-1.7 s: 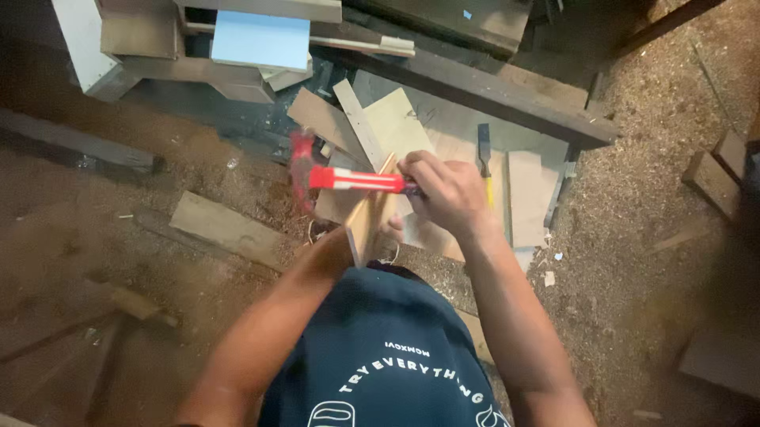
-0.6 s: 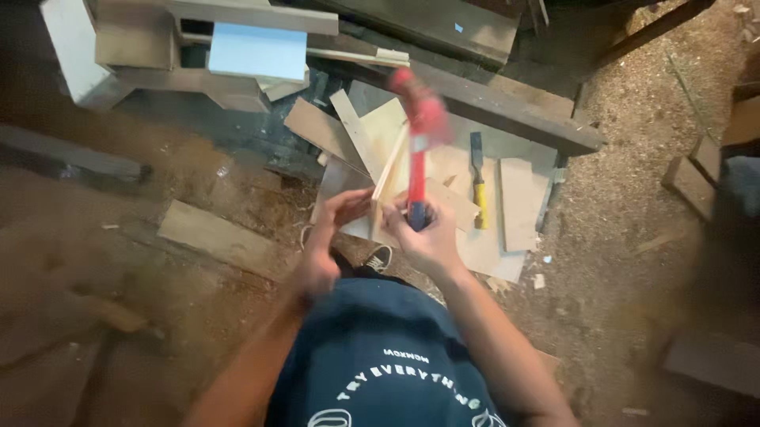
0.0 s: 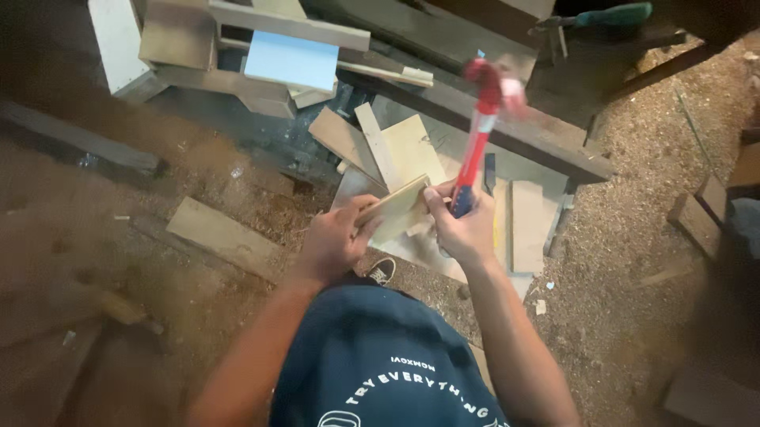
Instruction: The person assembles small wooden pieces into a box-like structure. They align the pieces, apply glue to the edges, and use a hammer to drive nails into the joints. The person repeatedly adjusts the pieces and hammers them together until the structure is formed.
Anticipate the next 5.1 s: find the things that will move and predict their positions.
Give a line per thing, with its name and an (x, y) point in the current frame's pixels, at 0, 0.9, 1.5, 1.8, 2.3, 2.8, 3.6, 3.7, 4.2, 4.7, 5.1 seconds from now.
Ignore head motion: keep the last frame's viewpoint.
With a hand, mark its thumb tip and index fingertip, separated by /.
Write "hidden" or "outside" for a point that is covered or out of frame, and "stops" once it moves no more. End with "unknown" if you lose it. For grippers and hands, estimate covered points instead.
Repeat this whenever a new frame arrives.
red claw hammer: (479, 136) (444, 123) (480, 108) (469, 170) (470, 210) (453, 212) (432, 204) (427, 201) (415, 215) (433, 230) (453, 229)
square tan plywood panel: (395, 208) (312, 229) (305, 239) (304, 216) (276, 229) (246, 251) hidden hidden hidden hidden hidden
wooden strip with attached pale panel: (382, 157) (382, 157) (382, 157) (382, 157) (382, 157) (382, 157) (382, 157) (382, 157) (379, 168) (374, 172) (370, 166)
left hand: (380, 220)/(375, 202) (301, 193)/(289, 200) (280, 222)/(274, 223) (273, 226)/(272, 221) (239, 250)/(242, 243) (229, 275)/(214, 278) (368, 207)/(366, 209) (395, 203)/(391, 210) (402, 207)/(402, 205) (375, 207)/(358, 198) (360, 205)/(362, 199)
right hand: (430, 196)/(432, 203) (454, 161)/(465, 167) (476, 142)/(483, 135) (459, 202)/(460, 195) (456, 240)/(456, 236) (440, 244)/(440, 240) (414, 234)/(423, 232) (408, 233)/(419, 231) (404, 246)/(413, 242) (421, 259)/(422, 264) (435, 257)/(435, 258)

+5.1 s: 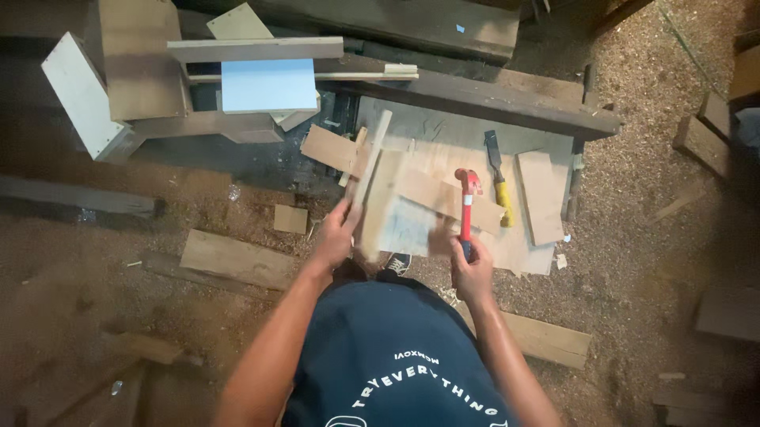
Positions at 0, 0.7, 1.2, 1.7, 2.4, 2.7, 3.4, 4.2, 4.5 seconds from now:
red claw hammer: (467, 210) (432, 209) (442, 185) (475, 143) (475, 143) (475, 143) (474, 161) (486, 146) (478, 164)
wooden strip with attached pale panel: (369, 173) (350, 166) (368, 160) (366, 156) (367, 156) (370, 153) (379, 169) (385, 169) (387, 161)
left hand: (365, 208)/(365, 199) (349, 203)/(348, 205) (373, 191)/(350, 177) (372, 189)/(350, 179) (373, 188)/(352, 182) (371, 186)/(354, 177) (375, 195)/(359, 189) (380, 187)/(361, 180) (381, 177)/(375, 153)
right hand: (453, 242)/(452, 242) (433, 240)/(436, 239) (443, 208)/(460, 209) (545, 313)/(513, 322) (515, 332)/(495, 357) (511, 278)/(494, 312) (479, 172)/(489, 179) (511, 156)/(492, 152) (478, 173)/(489, 178)

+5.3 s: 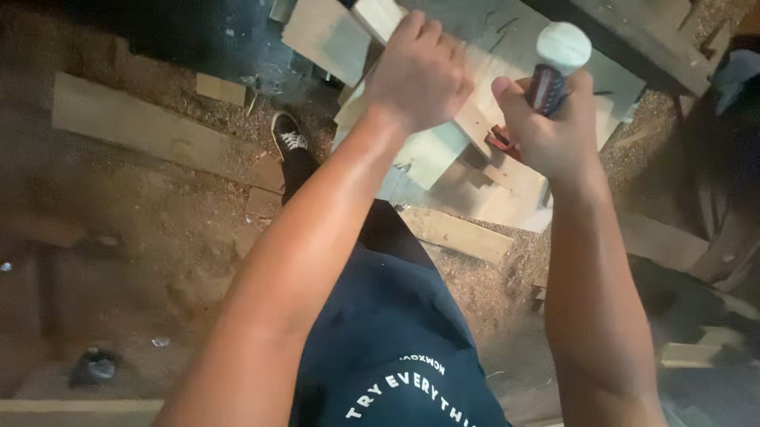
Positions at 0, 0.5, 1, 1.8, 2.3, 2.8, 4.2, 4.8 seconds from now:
red claw hammer: (528, 119) (550, 128) (541, 119) (567, 128) (590, 112) (546, 98) (517, 95) (524, 96)
right hand: (504, 84)/(512, 115) (546, 104)/(560, 139) (546, 91)/(572, 128) (551, 120)/(559, 148) (595, 89)/(595, 121) (528, 77)/(540, 106) (494, 81)/(514, 116) (511, 74)/(518, 93)

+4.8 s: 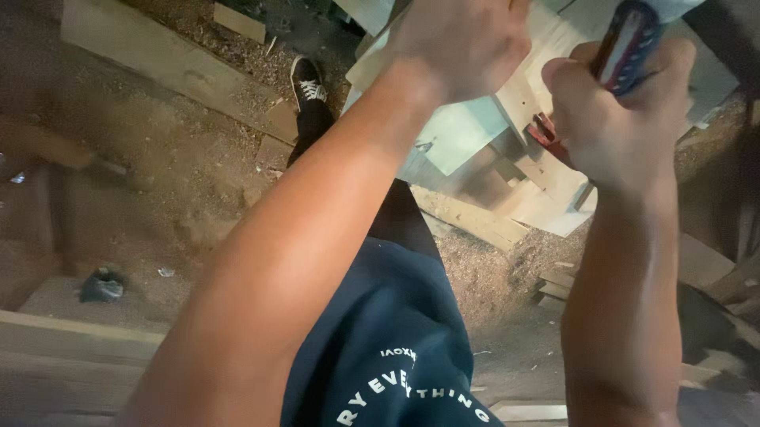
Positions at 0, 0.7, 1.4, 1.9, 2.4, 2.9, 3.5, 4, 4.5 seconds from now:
red claw hammer: (582, 101) (579, 111) (578, 123) (583, 105) (592, 131) (595, 152) (658, 219) (660, 242) (723, 335)
wooden strip with attached pale panel: (481, 57) (472, 58) (466, 62) (471, 53) (467, 52) (471, 49) (467, 22) (476, 12) (465, 6)
left hand: (504, 36)/(497, 15) (500, 33)/(487, 32) (500, 35)/(490, 14) (511, 32)/(499, 13) (498, 34)/(485, 21) (502, 25)/(491, 8) (497, 3)/(472, 2) outside (482, 6)/outside
right hand: (568, 65)/(571, 92) (558, 79)/(569, 107) (562, 94)/(560, 124) (593, 37)/(596, 72) (590, 91)/(589, 143) (690, 103)/(658, 145) (696, 221)/(711, 218) (708, 339)/(686, 319) (618, 276)/(592, 268)

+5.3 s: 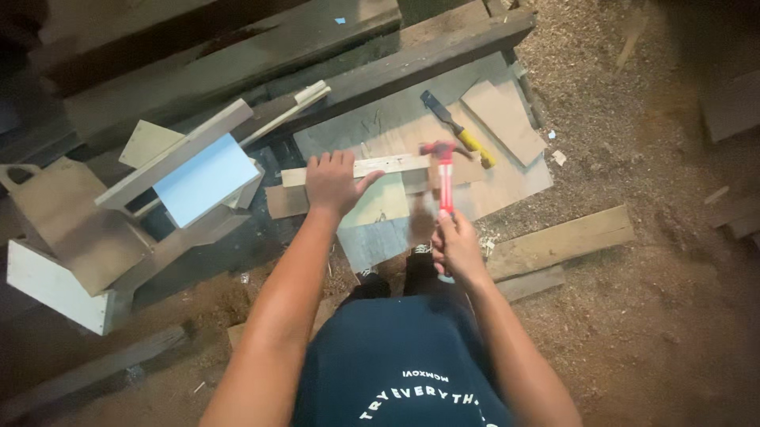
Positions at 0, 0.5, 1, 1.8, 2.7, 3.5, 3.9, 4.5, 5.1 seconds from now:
red claw hammer: (446, 190) (434, 198) (434, 198) (450, 191) (422, 186) (433, 189) (419, 190) (458, 192) (439, 207)
wooden strip with attached pale panel: (356, 168) (355, 166) (357, 166) (356, 165) (352, 160) (351, 164) (345, 169) (353, 181) (354, 189)
left hand: (383, 174)/(348, 167) (385, 174)/(351, 167) (385, 173)/(351, 166) (382, 169)/(349, 164) (379, 168)/(347, 161) (375, 171)/(344, 165) (374, 173)/(342, 168) (357, 166)/(349, 177) (359, 175)/(352, 185)
right hand: (441, 211)/(436, 222) (429, 217)/(424, 230) (428, 220)/(424, 227) (439, 208)/(434, 221) (414, 211)/(413, 218) (425, 211)/(420, 211) (413, 210)/(412, 221) (466, 204)/(466, 208) (453, 212)/(466, 202)

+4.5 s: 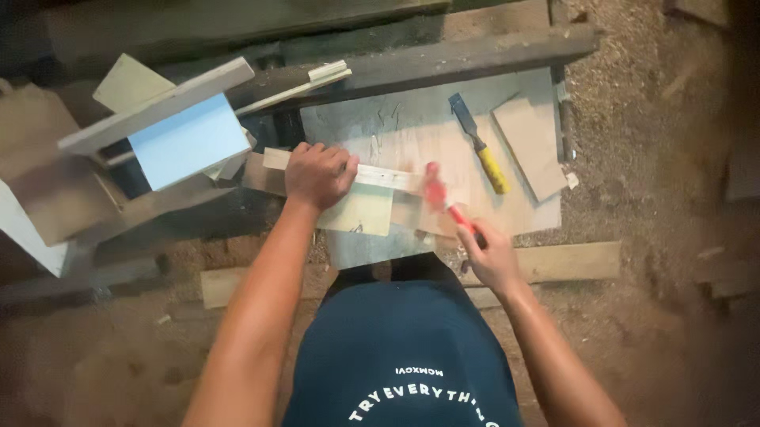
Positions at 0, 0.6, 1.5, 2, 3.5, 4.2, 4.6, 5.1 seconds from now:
red claw hammer: (456, 213) (431, 222) (429, 235) (436, 217) (432, 206) (437, 231) stops
wooden strip with attached pale panel: (347, 172) (346, 182) (351, 181) (339, 177) (341, 177) (350, 178) (349, 188) (353, 176)
right hand: (460, 229)/(459, 231) (445, 233)/(460, 225) (441, 241)/(458, 238) (451, 230)/(470, 225) (447, 215)/(469, 210) (450, 236)/(467, 220) (460, 237)/(476, 233) (452, 240)/(472, 228)

